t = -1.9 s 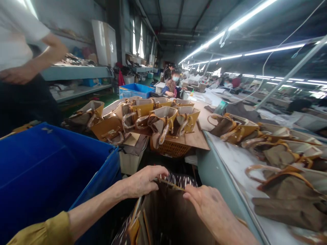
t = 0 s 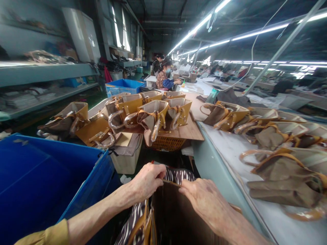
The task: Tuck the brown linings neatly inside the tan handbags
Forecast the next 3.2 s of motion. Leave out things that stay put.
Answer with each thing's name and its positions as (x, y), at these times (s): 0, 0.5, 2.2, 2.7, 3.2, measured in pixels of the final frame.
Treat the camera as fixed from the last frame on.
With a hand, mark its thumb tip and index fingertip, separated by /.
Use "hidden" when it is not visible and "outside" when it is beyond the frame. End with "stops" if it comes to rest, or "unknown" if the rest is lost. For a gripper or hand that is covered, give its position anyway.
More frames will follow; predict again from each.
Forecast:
tan handbag with brown lining: (171, 215) (172, 214) hidden hidden (149, 214)
left hand: (159, 183)/(160, 183) (164, 184)/(168, 190) unknown
right hand: (184, 187)/(184, 194) (184, 188)/(179, 186) unknown

